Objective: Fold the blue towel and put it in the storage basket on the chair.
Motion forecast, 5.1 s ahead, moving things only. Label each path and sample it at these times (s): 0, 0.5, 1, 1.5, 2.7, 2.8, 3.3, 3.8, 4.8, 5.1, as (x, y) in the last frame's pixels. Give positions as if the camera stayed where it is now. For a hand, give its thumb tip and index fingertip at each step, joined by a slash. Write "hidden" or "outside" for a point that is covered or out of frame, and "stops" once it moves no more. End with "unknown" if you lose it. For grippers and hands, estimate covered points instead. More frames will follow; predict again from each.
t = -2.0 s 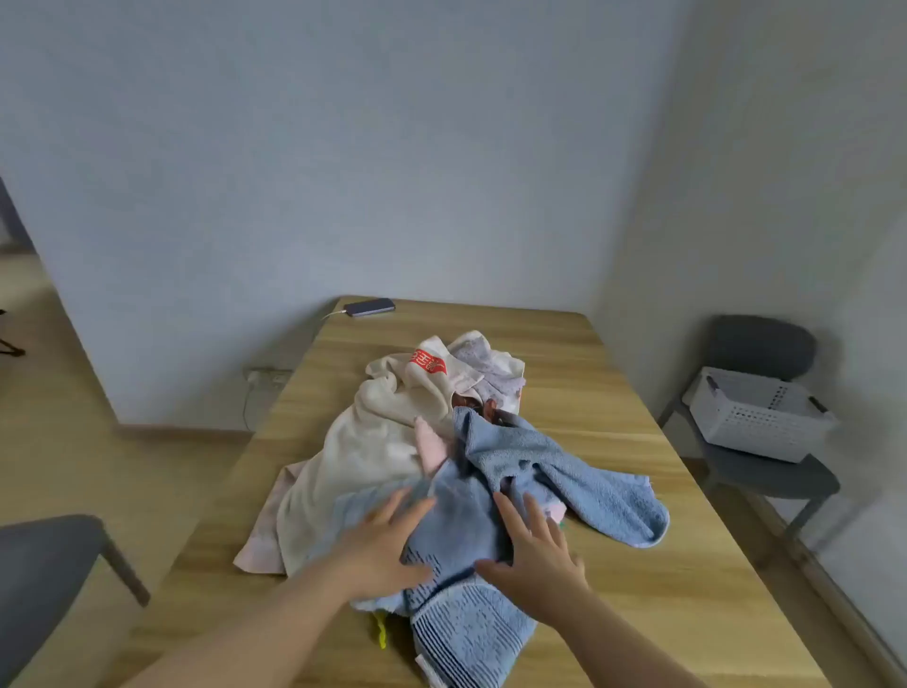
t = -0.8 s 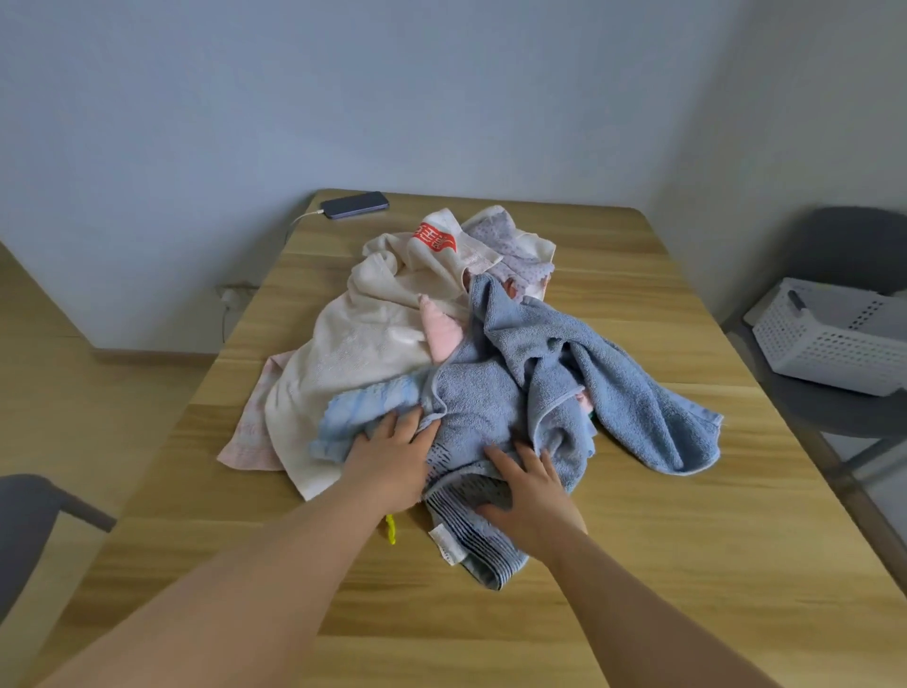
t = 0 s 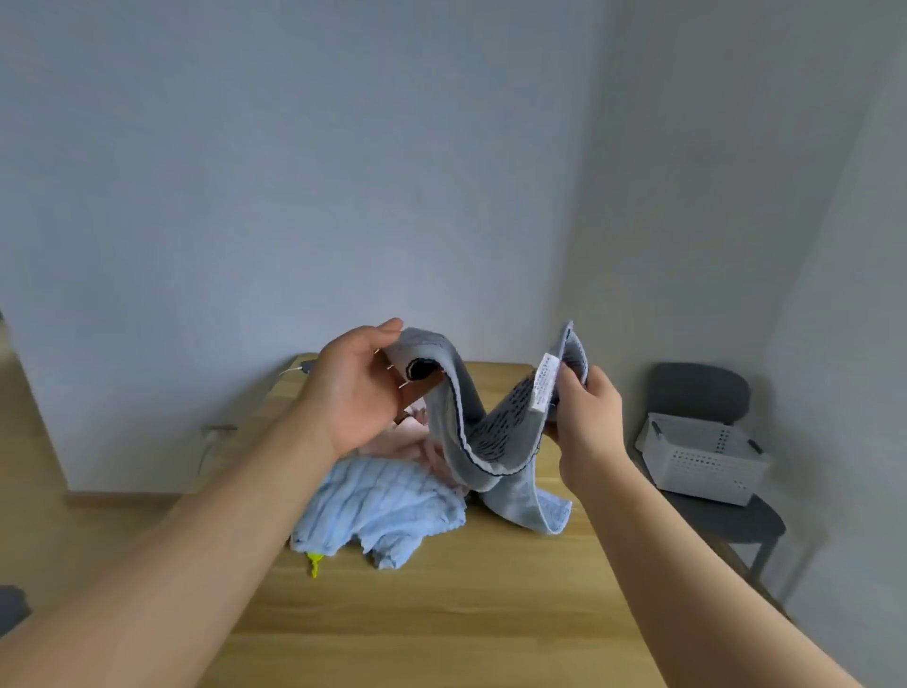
blue towel with dark striped border: (499, 447) (549, 603) outside (395, 671) outside outside outside outside outside outside
left hand: (409, 335)/(413, 321) (414, 429)/(418, 425) (362, 545)/(347, 532) (135, 538)/(134, 535) outside/(227, 649) outside/(207, 658) outside/(217, 658) outside/(377, 665) outside outside/(475, 663)
right hand: (552, 369)/(553, 381) (589, 443)/(602, 457) (523, 569)/(515, 598) (382, 517)/(363, 529) outside outside (417, 666)/(426, 636) outside/(540, 669) outside/(627, 673) outside

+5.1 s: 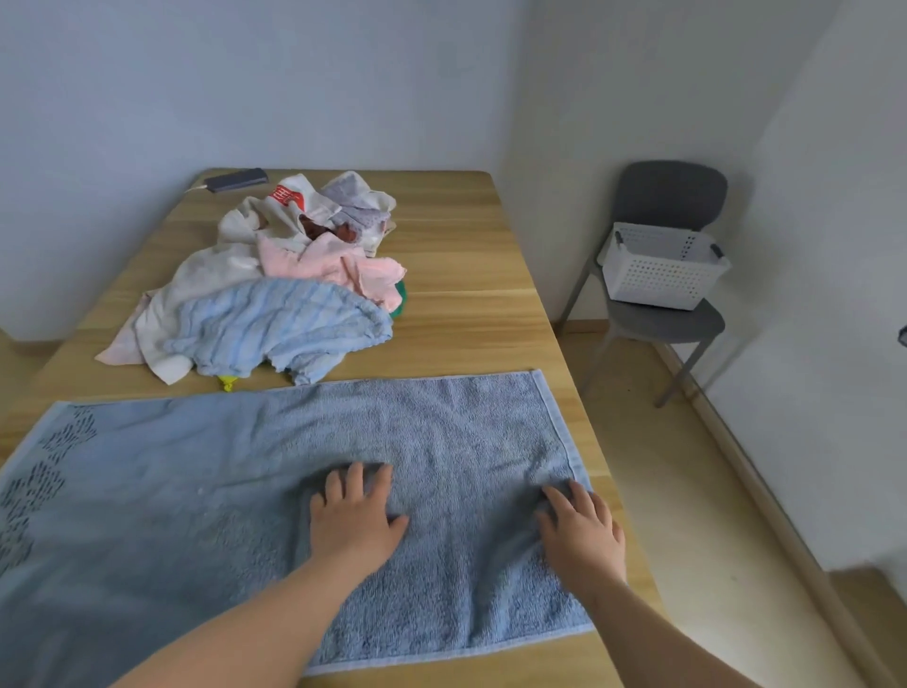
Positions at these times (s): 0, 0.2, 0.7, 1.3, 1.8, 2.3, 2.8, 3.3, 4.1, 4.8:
blue towel with dark striped border: (291, 518) (295, 518) (265, 529) (232, 519) (277, 507) (248, 535) (172, 511) (182, 533) (489, 515) (512, 512)
left hand: (405, 505)/(388, 456) (421, 529)/(418, 486) (389, 514)/(392, 494) (353, 503)/(369, 487) (400, 468)/(416, 458) (308, 428)/(342, 406) (13, 458)/(47, 410) (43, 550)/(64, 507) (416, 499)/(414, 470) (462, 410)/(455, 402)
right hand: (545, 504)/(547, 475) (568, 530)/(586, 496) (519, 500)/(525, 478) (425, 581)/(418, 538) (424, 572)/(404, 561) (317, 552)/(303, 505) outside (139, 601)/(177, 538) (527, 578)/(529, 515) (537, 524)/(531, 510)

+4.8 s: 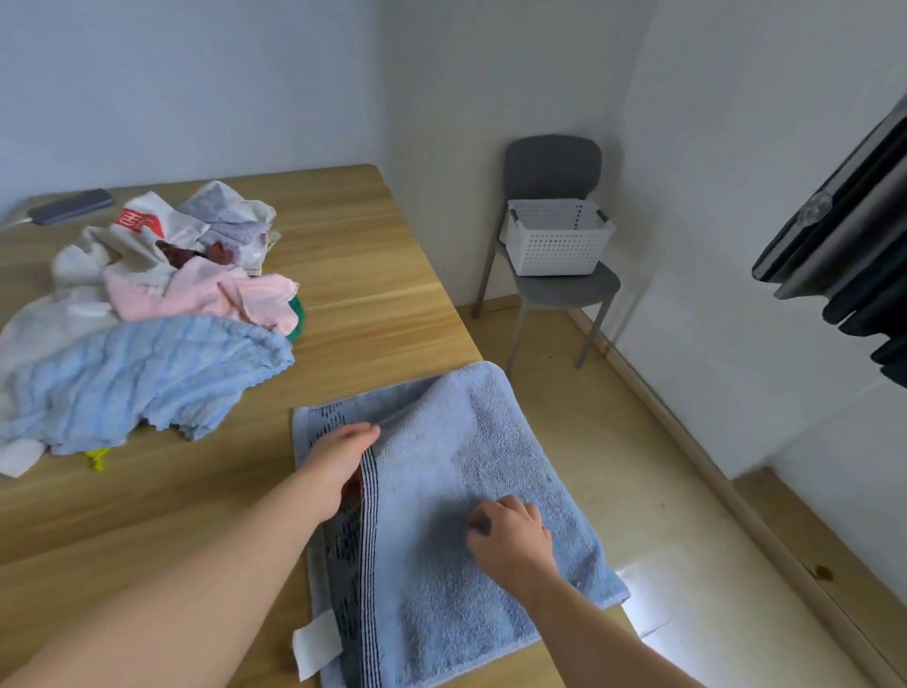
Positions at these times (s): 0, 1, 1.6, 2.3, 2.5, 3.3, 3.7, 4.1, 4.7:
blue towel with dark striped border: (451, 518) (441, 513) (434, 510) (414, 501) (378, 514) (398, 509) (425, 507) (368, 516) (327, 518)
left hand: (379, 430)/(373, 421) (354, 464)/(357, 446) (315, 442)/(325, 410) (283, 479)/(285, 452) (281, 478)/(290, 445) (471, 461)/(527, 442) (505, 415)/(489, 428) (341, 418)/(374, 399) (271, 502)/(268, 448)
right hand: (474, 527)/(468, 513) (360, 635)/(339, 592) (326, 620)/(328, 614) (370, 581)/(363, 564) (438, 521)/(422, 522) (566, 529)/(554, 515) (538, 518)/(528, 507) (385, 545)/(390, 527) (281, 626)/(279, 582)

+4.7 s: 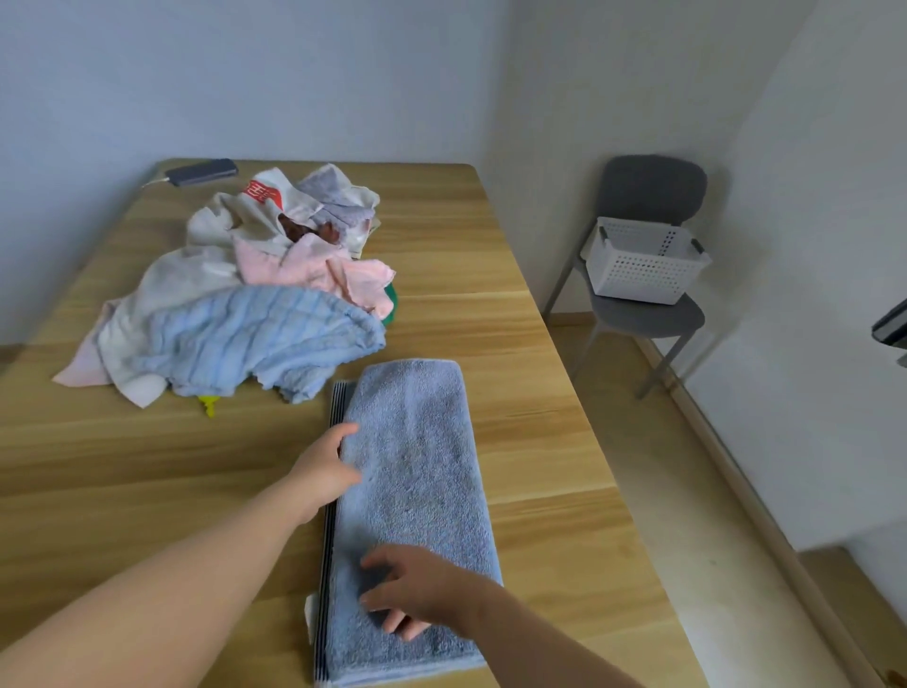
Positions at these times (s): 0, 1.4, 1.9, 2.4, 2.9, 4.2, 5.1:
blue towel with dark striped border: (408, 504) (404, 509) (460, 502) (457, 522) (469, 440) (457, 526) (469, 516)
left hand: (357, 476)/(358, 424) (349, 459)/(335, 408) (425, 508)/(387, 461) (414, 470)/(393, 475) (427, 367)/(425, 361) (411, 503)/(408, 503) (456, 452)/(417, 472)
right hand: (364, 599)/(360, 555) (474, 531)/(456, 469) (517, 537)/(542, 510) (525, 505)/(532, 501) (538, 399)/(540, 404) (510, 528)/(511, 532) (525, 497)/(552, 473)

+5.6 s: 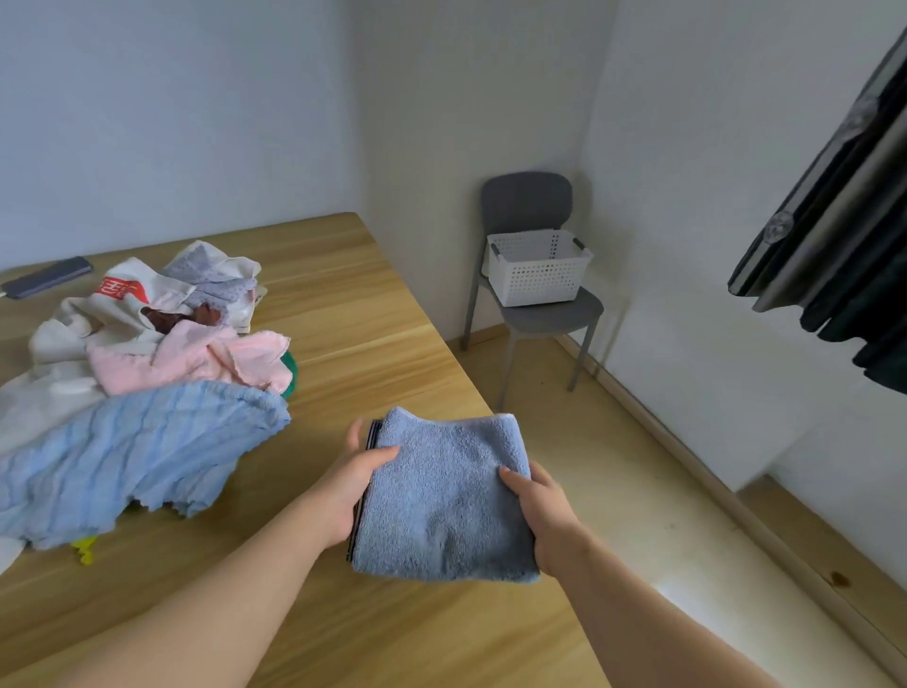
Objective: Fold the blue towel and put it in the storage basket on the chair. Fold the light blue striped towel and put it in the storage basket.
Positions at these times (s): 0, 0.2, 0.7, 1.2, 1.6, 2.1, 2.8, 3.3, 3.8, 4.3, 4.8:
blue towel with dark striped border: (445, 496) (521, 458) (739, 378) (671, 286) (594, 234) (550, 233) (528, 284) (533, 263) (533, 263) hidden hidden
left hand: (398, 452)/(377, 420) (466, 432)/(477, 399) (686, 355)/(688, 337) (635, 280)/(633, 261) (570, 230)/(564, 217) (528, 232)/(526, 220) (512, 282)/(501, 278) (526, 231)/(524, 235) (572, 240)/(572, 239) (602, 306)/(610, 296) (605, 449)/(616, 439)
right hand: (496, 471)/(493, 464) (570, 430)/(566, 423) (772, 377)/(762, 357) (693, 284)/(683, 272) (612, 233)/(607, 227) (563, 227)/(562, 224) (541, 277)/(542, 280) (549, 240)/(549, 237) (599, 239)/(603, 234) (632, 309)/(632, 309) (664, 442)/(664, 444)

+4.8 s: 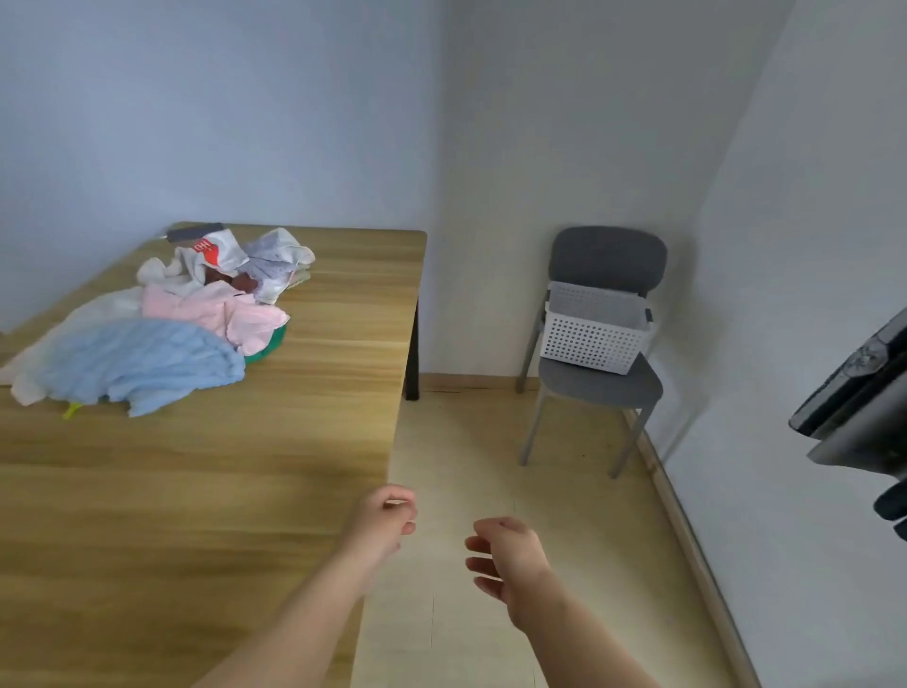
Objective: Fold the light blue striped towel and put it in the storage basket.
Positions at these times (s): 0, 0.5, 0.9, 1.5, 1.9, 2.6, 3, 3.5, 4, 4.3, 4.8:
light blue striped towel: (139, 363) (139, 363) (139, 363) (177, 402) (218, 466) (238, 492) (231, 472) (222, 361) (239, 330) (223, 360) (241, 351)
left hand: (411, 508)/(420, 501) (283, 544)/(294, 537) (155, 441)/(175, 431) (189, 404)/(193, 390) (222, 438)/(231, 445) (203, 486)/(188, 482) (187, 343)/(176, 346) (117, 164)/(104, 168) (88, 160)/(74, 134) (111, 161)/(136, 162) (107, 182)/(93, 164)
right hand: (478, 531)/(473, 532) (362, 584)/(351, 586) (224, 496)/(217, 493) (211, 474)/(214, 481) (245, 485)/(238, 497) (249, 526)/(289, 509) (170, 375)/(191, 371) (148, 267)/(150, 279) (158, 142)/(155, 170) (159, 155)/(139, 147) (160, 230)/(135, 191)

